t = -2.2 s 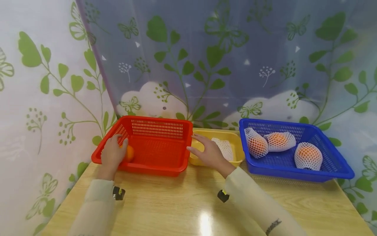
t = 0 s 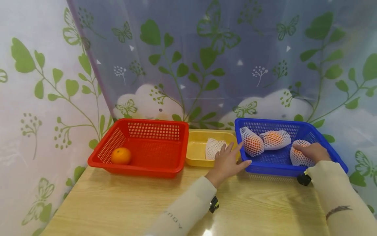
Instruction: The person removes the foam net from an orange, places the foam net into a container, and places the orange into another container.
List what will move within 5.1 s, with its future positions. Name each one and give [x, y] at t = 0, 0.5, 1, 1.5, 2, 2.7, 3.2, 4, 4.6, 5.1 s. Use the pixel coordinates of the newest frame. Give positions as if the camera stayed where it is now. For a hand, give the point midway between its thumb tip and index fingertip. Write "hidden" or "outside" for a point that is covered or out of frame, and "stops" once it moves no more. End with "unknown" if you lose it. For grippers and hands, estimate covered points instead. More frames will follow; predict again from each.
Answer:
orange: [301, 153] [298, 152] [295, 152] [293, 149] [280, 147] [259, 145] [239, 157] [214, 175] [210, 186] [211, 186]
white foam net: [300, 153] [297, 153] [294, 154] [293, 151] [279, 150] [256, 147] [237, 159] [214, 179] [210, 188] [211, 188]
left hand: [244, 150] [244, 153] [244, 154] [244, 154] [244, 154] [239, 138] [229, 144] [213, 169] [210, 180] [210, 180]

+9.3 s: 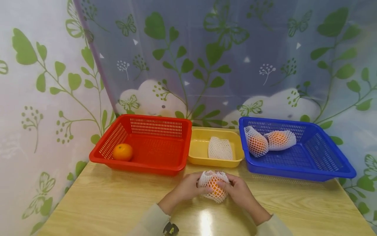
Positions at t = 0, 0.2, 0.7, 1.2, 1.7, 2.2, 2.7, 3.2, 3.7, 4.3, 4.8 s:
white foam net: [214, 186] [216, 184] [214, 184] [213, 182] [213, 180] [212, 180] [212, 178] [212, 179] [213, 179] [213, 181] [212, 182]
left hand: [211, 181] [213, 179] [212, 176] [209, 179] [209, 178] [208, 172] [206, 171] [205, 178] [208, 174] [211, 176] [207, 177]

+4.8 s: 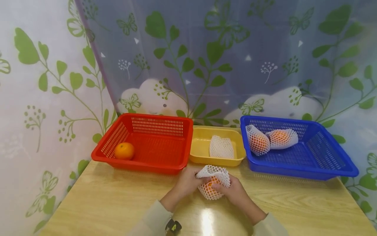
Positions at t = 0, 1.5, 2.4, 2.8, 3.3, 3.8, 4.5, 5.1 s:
white foam net: [213, 181] [216, 176] [217, 174] [217, 173] [217, 173] [218, 170] [218, 167] [220, 164]
right hand: [213, 177] [216, 174] [216, 177] [216, 176] [216, 175] [215, 176] [216, 173] [218, 169]

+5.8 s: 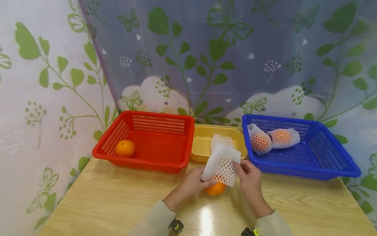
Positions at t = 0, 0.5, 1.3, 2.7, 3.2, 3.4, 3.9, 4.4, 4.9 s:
orange: [214, 185] [215, 186] [216, 187] [215, 187] [217, 193] [214, 195] [204, 191] [179, 165] [159, 148]
white foam net: [222, 165] [226, 151] [218, 137] [219, 142] [223, 141] stops
left hand: [215, 174] [216, 179] [216, 181] [215, 181] [216, 188] [215, 189] [203, 182] [179, 156] [157, 139]
right hand: [232, 160] [236, 147] [226, 130] [219, 133] [200, 140] [196, 145] [190, 147] stops

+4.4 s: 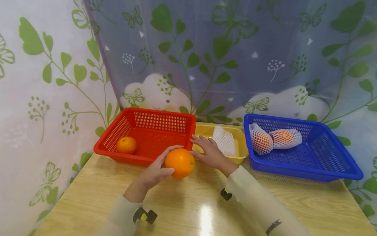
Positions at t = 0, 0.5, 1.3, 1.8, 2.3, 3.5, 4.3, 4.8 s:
orange: [180, 163] [160, 146] [146, 136] [146, 141] [146, 147] [144, 146] [144, 149] [144, 150]
left hand: [180, 154] [158, 137] [152, 132] [153, 139] [153, 144] [154, 141] [169, 127] [216, 132]
right hand: [190, 145] [189, 145] [188, 145] [188, 145] [188, 145] [188, 145] [223, 136] [252, 129]

